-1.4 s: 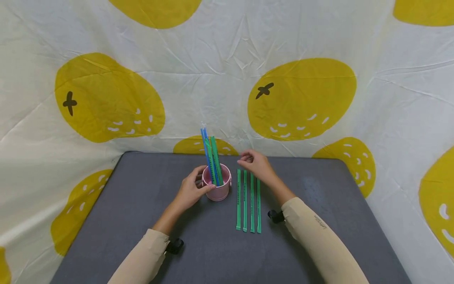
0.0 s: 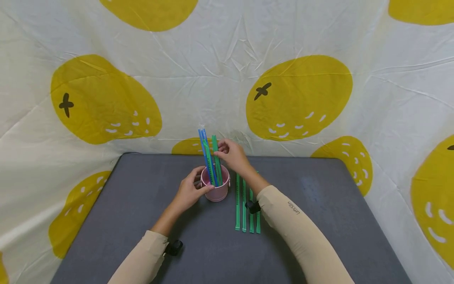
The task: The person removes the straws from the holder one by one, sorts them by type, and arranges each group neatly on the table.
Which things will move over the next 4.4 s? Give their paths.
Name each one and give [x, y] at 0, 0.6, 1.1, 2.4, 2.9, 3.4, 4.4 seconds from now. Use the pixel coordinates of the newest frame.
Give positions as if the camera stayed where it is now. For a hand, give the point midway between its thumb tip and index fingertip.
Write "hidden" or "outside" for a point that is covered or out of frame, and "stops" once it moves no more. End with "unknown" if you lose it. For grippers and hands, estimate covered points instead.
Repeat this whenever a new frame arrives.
green wrapped straw: [219, 160] [220, 158] [221, 157] [245, 139] [264, 151] [266, 179] [264, 203]
right hand: [220, 150] [222, 149] [223, 147] [255, 120] [272, 132] [273, 160] [268, 183]

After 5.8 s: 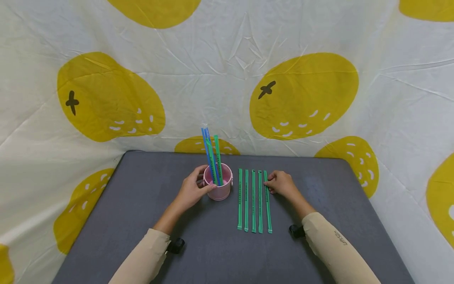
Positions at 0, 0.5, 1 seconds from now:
right hand: [271, 183] [270, 167] [246, 155]

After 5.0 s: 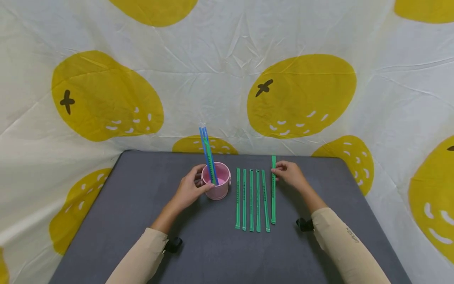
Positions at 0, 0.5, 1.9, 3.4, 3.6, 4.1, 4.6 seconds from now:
green wrapped straw: [274, 190] [273, 197] stops
right hand: [278, 169] [277, 178] [275, 182] [236, 156] [227, 155] [214, 156] [212, 156]

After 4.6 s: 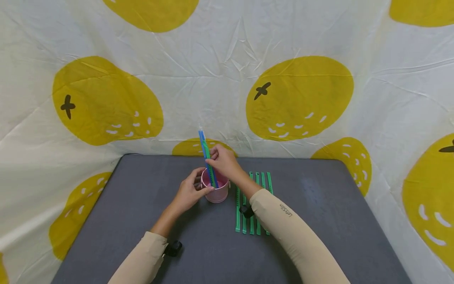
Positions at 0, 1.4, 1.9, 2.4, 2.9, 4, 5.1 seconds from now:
green wrapped straw: [210, 164] [229, 139] [250, 132] [271, 149] [281, 173] [281, 199] [280, 199]
right hand: [212, 158] [235, 125] [258, 117] [278, 135] [286, 158] [282, 184] [283, 183]

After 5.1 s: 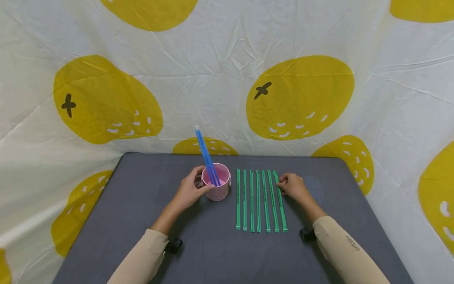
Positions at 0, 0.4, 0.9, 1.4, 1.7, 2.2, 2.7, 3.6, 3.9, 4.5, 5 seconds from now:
blue straw in clear wrapper: [208, 157] [208, 157] [208, 157] [208, 157] [208, 157] [207, 157] [212, 156] [232, 142] [243, 135] [277, 143] [287, 167]
right hand: [283, 184] [279, 172] [257, 158] [234, 154] [219, 153] [210, 152] [213, 152] [235, 133] [249, 124] [284, 134] [293, 153]

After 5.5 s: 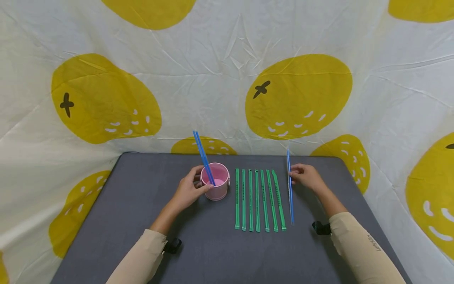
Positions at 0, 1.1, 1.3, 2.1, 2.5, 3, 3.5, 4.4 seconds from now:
blue straw in clear wrapper: [290, 188] [287, 197] [287, 196] [288, 198] [287, 198] [286, 192] stops
right hand: [294, 171] [289, 184] [290, 184] [289, 184] [289, 184] [286, 170] [257, 154] [211, 149]

